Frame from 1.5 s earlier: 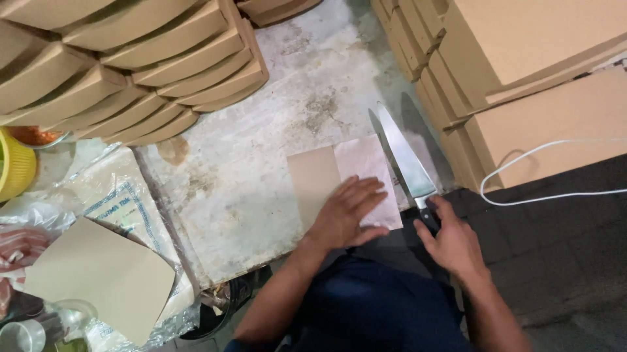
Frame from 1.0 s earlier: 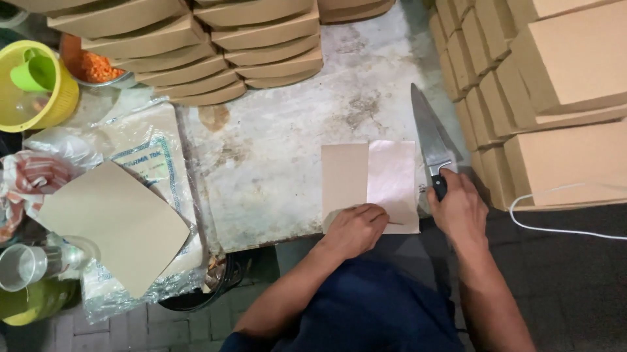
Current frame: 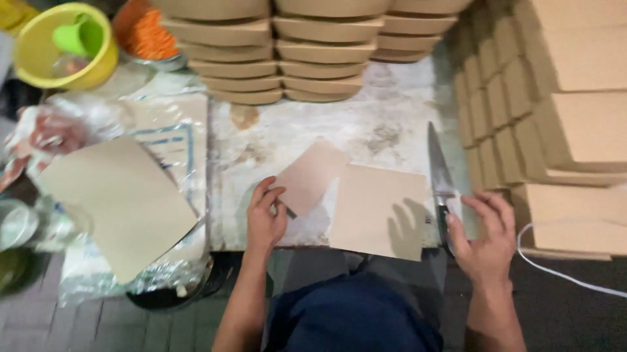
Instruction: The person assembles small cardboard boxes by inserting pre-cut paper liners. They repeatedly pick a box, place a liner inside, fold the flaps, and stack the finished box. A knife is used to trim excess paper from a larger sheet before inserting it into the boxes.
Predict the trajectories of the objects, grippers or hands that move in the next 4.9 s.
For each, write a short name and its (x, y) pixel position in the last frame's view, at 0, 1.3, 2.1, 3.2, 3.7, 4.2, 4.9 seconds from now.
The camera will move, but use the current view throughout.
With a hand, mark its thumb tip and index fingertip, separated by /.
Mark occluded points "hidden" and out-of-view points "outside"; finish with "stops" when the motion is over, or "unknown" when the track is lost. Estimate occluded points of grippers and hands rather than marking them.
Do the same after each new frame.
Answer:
narrow brown paper liner: (310, 176) (316, 167) (316, 167) (316, 167) (316, 167) (302, 197) (363, 170)
brown cardboard clamshell box: hidden outside (441, 210) (410, 220) (424, 222) (433, 202) (386, 211)
left hand: (277, 200)/(285, 190) outside (414, 237)/(423, 219) (364, 205)/(372, 180) (341, 177)/(347, 168) (310, 243)/(314, 229) (331, 201)/(339, 199)
right hand: (455, 214)/(467, 200) (560, 251)/outside (395, 237)/(442, 205) (422, 246)/(425, 221) (437, 245)/(434, 221) (464, 239)/(455, 206) (406, 249)/(402, 221)

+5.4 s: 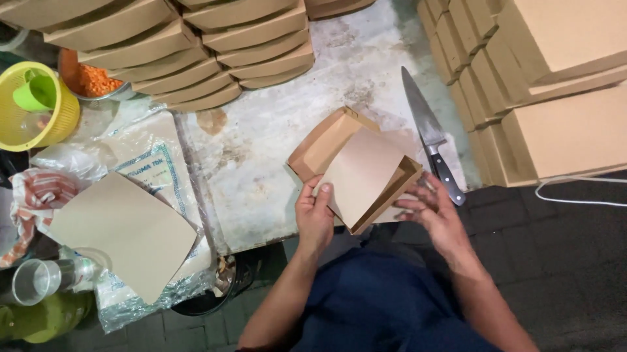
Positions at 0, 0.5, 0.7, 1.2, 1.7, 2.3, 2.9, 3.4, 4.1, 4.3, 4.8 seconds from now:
narrow brown paper liner: (361, 174) (381, 191) (382, 194) (378, 191) (377, 205) (377, 212) (375, 206) hidden hidden hidden hidden
brown cardboard clamshell box: (351, 164) (360, 168) (360, 168) (360, 168) (361, 178) (362, 184) (363, 183) (373, 186) (371, 171) (374, 172) (417, 175)
left hand: (326, 185)/(325, 177) (346, 205)/(342, 194) (339, 202)/(331, 186) (343, 219)/(350, 220) (357, 241)/(357, 238) (363, 240)/(364, 235) (322, 197)/(308, 160) (357, 233)/(347, 197) (367, 220)/(355, 201) (370, 221)/(361, 197) (408, 220)/(425, 213)
right hand: (419, 216)/(425, 175) (413, 175)/(420, 146) (423, 179)/(430, 151) (419, 171)/(418, 178) (420, 186)/(414, 189) (425, 202)/(410, 197) (420, 219)/(436, 175) (384, 216)/(392, 184) (368, 212)/(368, 193) (377, 215)/(374, 194) (443, 231)/(469, 183)

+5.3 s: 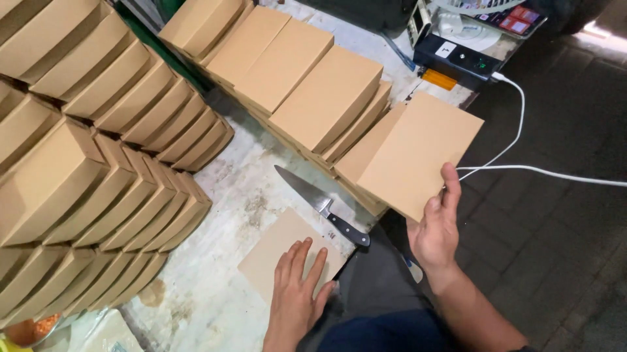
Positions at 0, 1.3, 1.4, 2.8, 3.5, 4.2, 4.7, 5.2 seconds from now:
square brown paper sheet: (284, 254) (263, 277) (244, 284) (244, 284) (244, 284) (244, 284) (265, 284) (255, 289)
brown cardboard clamshell box: (419, 154) (369, 162) stops
brown cardboard clamshell box: (49, 181) hidden hidden (286, 280) (295, 298) outside outside outside
left hand: (333, 282)/(326, 250) (289, 322)/(270, 287) (222, 288)/(199, 265) (278, 303)/(251, 279) (244, 315)/(226, 290) outside/(117, 346) (301, 340)/(286, 298) (260, 324)/(262, 316)
right hand: (435, 200)/(447, 168) (319, 299)/(297, 276) (323, 294)/(300, 282) (306, 265)/(311, 232) (313, 293)/(307, 246) (317, 302)/(293, 269) (319, 281)/(312, 279) (308, 273)/(300, 267)

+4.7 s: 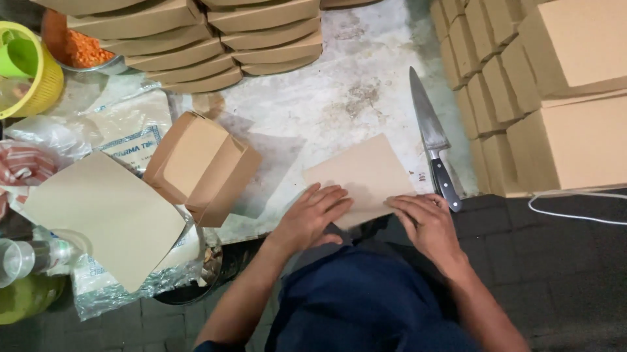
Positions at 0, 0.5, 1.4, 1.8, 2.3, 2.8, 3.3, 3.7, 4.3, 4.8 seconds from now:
square brown paper sheet: (361, 182) (350, 180) (358, 177) (343, 186) (341, 177) (339, 183) (337, 182) stops
left hand: (341, 245)/(353, 203) (315, 208)/(317, 201) (311, 188)/(280, 169) (306, 203)/(315, 201) (313, 202)/(300, 212) (304, 199)/(295, 200) (299, 195)/(292, 198) (299, 194)/(292, 198) (311, 188)/(318, 167) (314, 197)/(322, 171)
right hand: (394, 212)/(389, 205) (388, 197)/(386, 188) (387, 204)/(394, 205) (386, 208)/(380, 197) (386, 189)/(392, 192) (374, 184)/(385, 167) (372, 183)/(384, 167) (370, 183)/(377, 173) (370, 184)/(375, 176) (327, 200)/(329, 169)

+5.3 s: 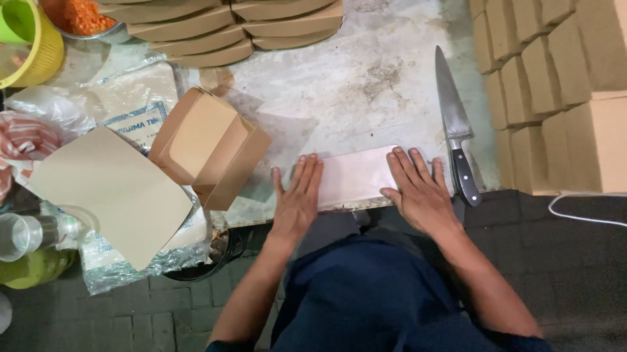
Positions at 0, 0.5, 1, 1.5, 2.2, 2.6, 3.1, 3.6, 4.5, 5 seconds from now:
black-handled kitchen knife: (456, 126) (456, 126) (456, 126) (456, 126) (454, 124) (439, 154) (442, 230) (437, 227) (433, 230) (432, 229)
square brown paper sheet: (355, 177) (360, 176) (355, 179) (367, 149) (364, 157) (363, 157) (360, 129) (360, 129) (353, 129) (350, 131)
left hand: (316, 190)/(321, 163) (343, 200)/(340, 166) (324, 213)/(322, 179) (360, 196)/(331, 166) (365, 210)/(366, 187) (369, 201)/(370, 197) (358, 170)/(360, 168) (352, 171)/(354, 168) stops
right hand: (382, 192)/(390, 156) (383, 190)/(390, 156) (404, 193)/(407, 161) (372, 204)/(383, 169) (447, 176)/(465, 148) (474, 206)/(461, 169) (464, 263)/(450, 250) (458, 262)/(446, 252) (453, 262)/(440, 246) (452, 261)/(440, 242)

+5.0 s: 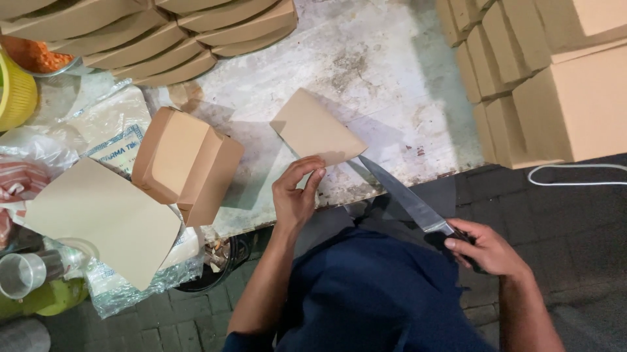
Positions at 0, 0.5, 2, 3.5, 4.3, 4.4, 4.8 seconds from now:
black-handled kitchen knife: (423, 213) (424, 211) (386, 189) (402, 179) (431, 134) (428, 126) (420, 103)
square brown paper sheet: (317, 128) (315, 132) (338, 148) (368, 172) (361, 164) (362, 168) (343, 151)
left hand: (322, 170)/(324, 165) (324, 175)/(326, 171) (388, 175)/(369, 131) (390, 157)/(376, 121) (393, 233)/(392, 197) (379, 226)/(383, 204) (333, 196)/(336, 198)
right hand: (447, 243)/(433, 225) (446, 242)/(434, 227) (397, 234)/(398, 221) (403, 227)/(403, 215) (428, 183)/(443, 160) (430, 175)/(440, 150) (428, 146)/(437, 123)

